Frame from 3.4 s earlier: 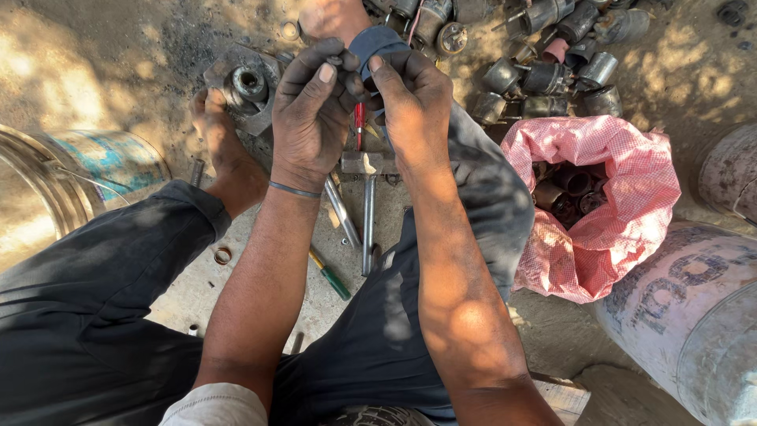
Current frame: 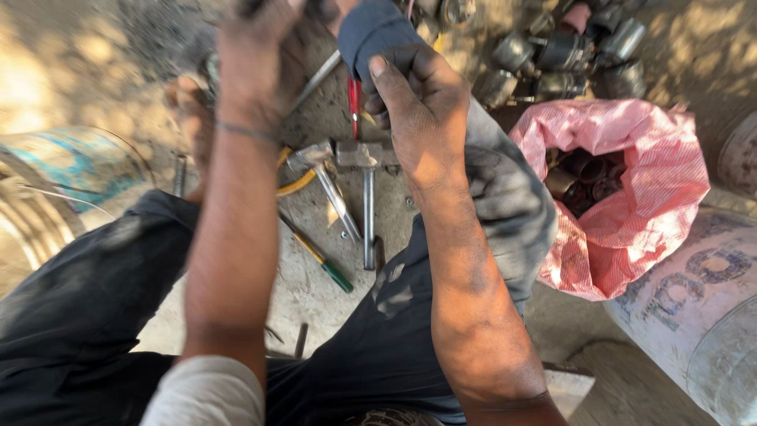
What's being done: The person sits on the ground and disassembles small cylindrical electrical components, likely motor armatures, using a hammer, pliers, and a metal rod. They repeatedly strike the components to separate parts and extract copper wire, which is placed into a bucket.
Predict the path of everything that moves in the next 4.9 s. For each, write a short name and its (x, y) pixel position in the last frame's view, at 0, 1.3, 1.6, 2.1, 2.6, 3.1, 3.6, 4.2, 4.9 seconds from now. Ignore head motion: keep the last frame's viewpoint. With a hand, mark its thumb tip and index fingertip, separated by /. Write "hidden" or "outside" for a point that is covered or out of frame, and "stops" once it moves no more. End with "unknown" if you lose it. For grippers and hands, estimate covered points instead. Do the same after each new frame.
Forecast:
short steel-handled hammer: (330, 187) (330, 187) (330, 187) (354, 200) (331, 182) (287, 171) (292, 161) (296, 175) (294, 160)
small dark motor part: hidden (335, 118) (223, 119) (255, 168) (255, 165) hidden hidden hidden hidden
left hand: outside (318, 157)/(304, 132) (250, 100)/(239, 99) (265, 160)/(253, 161) (262, 156)/(252, 160) (267, 150)/(261, 154) (279, 144)/(282, 151) stops
right hand: (377, 63)/(377, 69) (353, 98)/(353, 102) (337, 115)/(342, 120) (360, 219)/(372, 199) (315, 185)/(332, 189) (265, 178)/(281, 165) (266, 169)/(286, 163) (262, 180)/(280, 170) (256, 179)/(272, 168)

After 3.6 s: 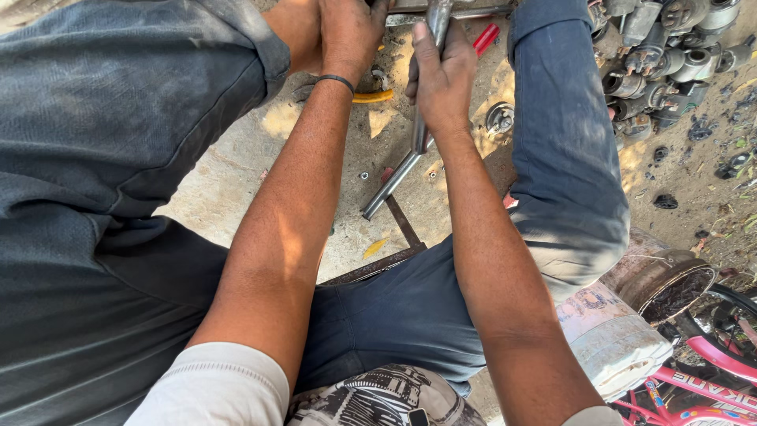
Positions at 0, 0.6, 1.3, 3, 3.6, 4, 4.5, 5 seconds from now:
short steel-handled hammer: (432, 50) (413, 63) (425, 49) (420, 108) stops
small dark motor part: hidden hidden hidden (380, 23) (687, 169) (698, 322) hidden hidden
right hand: (418, 34)/(420, 44) (398, 37)/(411, 44) (403, 32)/(408, 34) (393, 17)/(397, 3) (650, 181)/(666, 164) (684, 292)/(691, 292) (528, 99)/(533, 102) (561, 81)/(555, 85)

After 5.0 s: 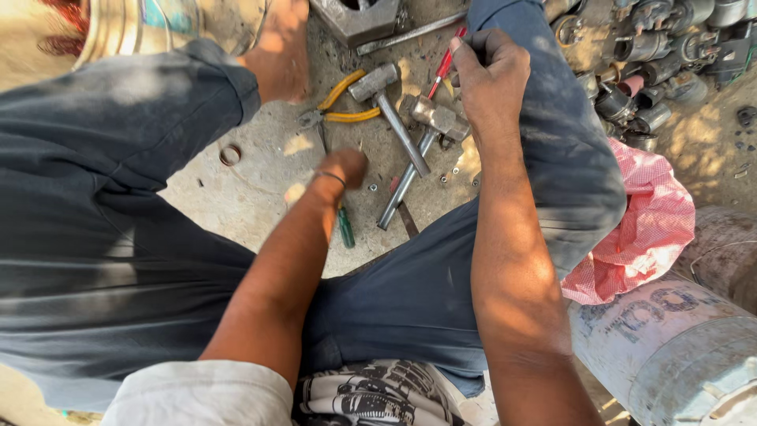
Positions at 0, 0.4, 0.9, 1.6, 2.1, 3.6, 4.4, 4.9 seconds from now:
short steel-handled hammer: (392, 114) (392, 114) (392, 114) (392, 114) (392, 114) (391, 108) (592, 72) (529, 61)
steel rod: (412, 33) (412, 33) (388, 28) (371, 6) outside outside outside outside
left hand: (354, 171)/(356, 169) (406, 109)/(414, 96) (434, 23)/(430, 11) (395, 24)/(384, 24) outside outside outside outside
right hand: (458, 43)/(458, 49) (494, 23)/(501, 22) (491, 58)/(484, 58) (485, 16)/(482, 24) (503, 60)/(499, 74) (402, 135)/(411, 122) (513, 75)/(514, 93) (509, 79)/(507, 101)

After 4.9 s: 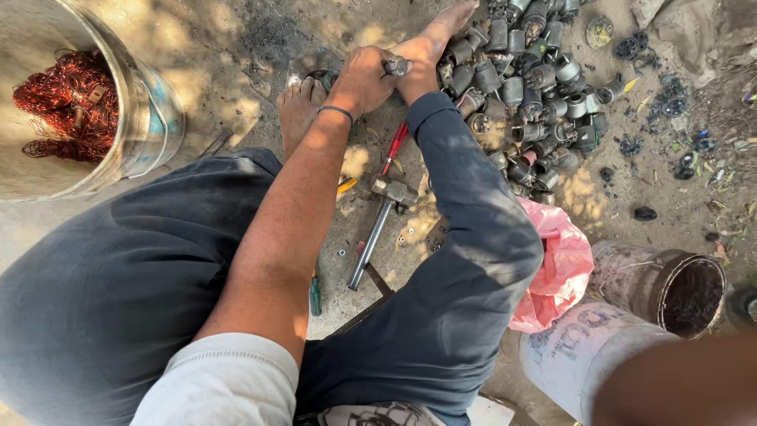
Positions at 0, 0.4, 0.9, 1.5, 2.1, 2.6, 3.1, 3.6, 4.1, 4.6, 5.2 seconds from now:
short steel-handled hammer: (442, 134) (420, 131) (469, 149) (546, 176) (479, 170) (418, 172) (415, 172) (390, 189) (387, 200) (381, 230) (381, 230)
steel rod: (394, 66) (397, 65) (381, 50) (366, 79) (329, 73) (289, 66) (264, 92) (257, 105) stops
grey cylindrical motor casing: hidden hidden hidden hidden hidden (352, 87) (322, 100) (332, 88) (334, 106) (415, 163) (383, 178)
left hand: (395, 74)/(390, 66) (398, 74)/(396, 63) (392, 57)/(382, 54) (364, 86)/(358, 70) unknown
right hand: (431, 146)/(434, 161) (388, 162)/(393, 176) (417, 173)/(421, 182) (468, 191)/(478, 197) (430, 199)/(436, 210) (389, 200)/(395, 204) (394, 200)/(398, 206) (389, 211)/(404, 205) (382, 200)/(398, 187) (459, 158)/(436, 154) (452, 159)/(441, 159)

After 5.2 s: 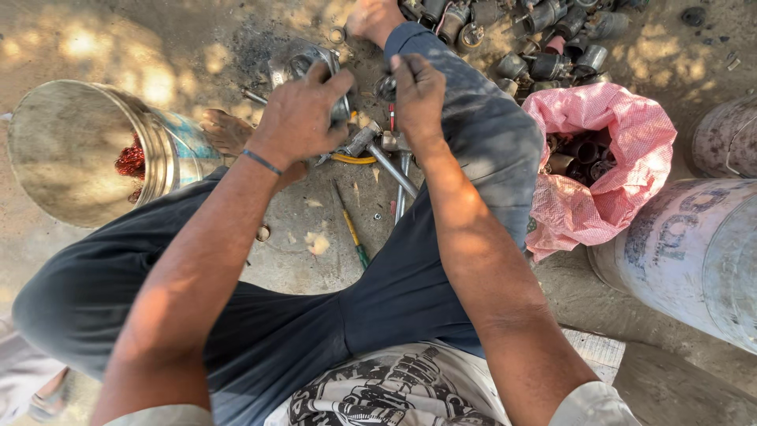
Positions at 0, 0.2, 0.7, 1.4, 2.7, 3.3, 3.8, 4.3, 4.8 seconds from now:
short steel-handled hammer: (383, 160) (383, 160) (383, 160) (383, 160) hidden hidden hidden (344, 175) (359, 169)
grey cylindrical motor casing: (335, 104) (316, 123) (318, 158) (302, 167) (286, 170) (296, 180) (293, 185) (224, 143) (164, 143)
round metal motor end cap: (388, 86) (365, 104) (341, 145) (327, 143) (325, 147) (319, 153) (317, 153) (239, 104) (141, 69)
left hand: (343, 131)/(344, 88) (330, 156)/(323, 113) (315, 159)/(318, 151) (302, 150)/(313, 140) (284, 149)/(295, 145) (300, 160)/(305, 162) (301, 156)/(309, 163) (214, 112)/(236, 104) (150, 109)/(152, 72)
right hand: (394, 61)/(389, 68) (365, 75)/(362, 83) (345, 125)/(333, 138) (341, 119)/(321, 132) (306, 173)/(312, 124) (300, 181)/(304, 128) (295, 179)/(298, 124) (327, 172)/(331, 141) (332, 159)/(324, 142)

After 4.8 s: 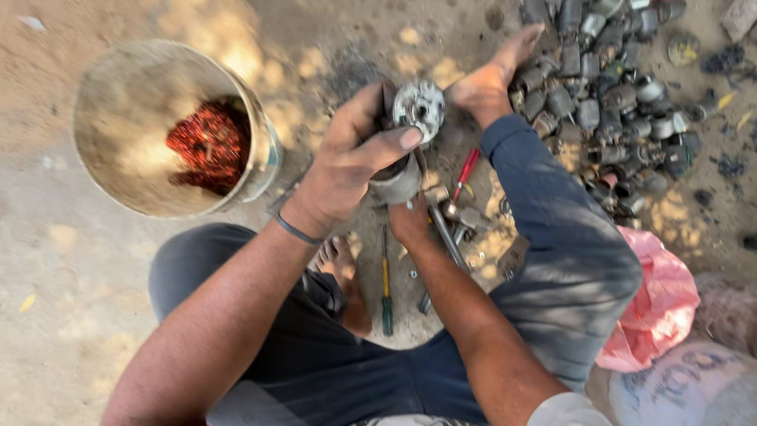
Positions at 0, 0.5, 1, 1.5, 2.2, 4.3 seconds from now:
yellow-handled pliers: (406, 204) (391, 209) (483, 218) (467, 216) (453, 246) (462, 230)
grey cylindrical motor casing: (394, 175) (395, 166) (410, 180) (407, 194) (416, 203) (315, 98)
round metal motor end cap: (418, 109) (420, 123) (444, 149) (446, 159) (450, 180) (496, 227)
left hand: (411, 146)/(414, 111) (403, 114)/(428, 95) (437, 138)/(443, 127) (440, 161)/(447, 152) (454, 182)/(462, 170) (337, 81)/(332, 84)
right hand: (391, 201)/(389, 183) (388, 216)/(401, 213) (449, 231)/(445, 222) (441, 225)/(452, 213) (440, 253)/(431, 269) (475, 231)/(500, 217)

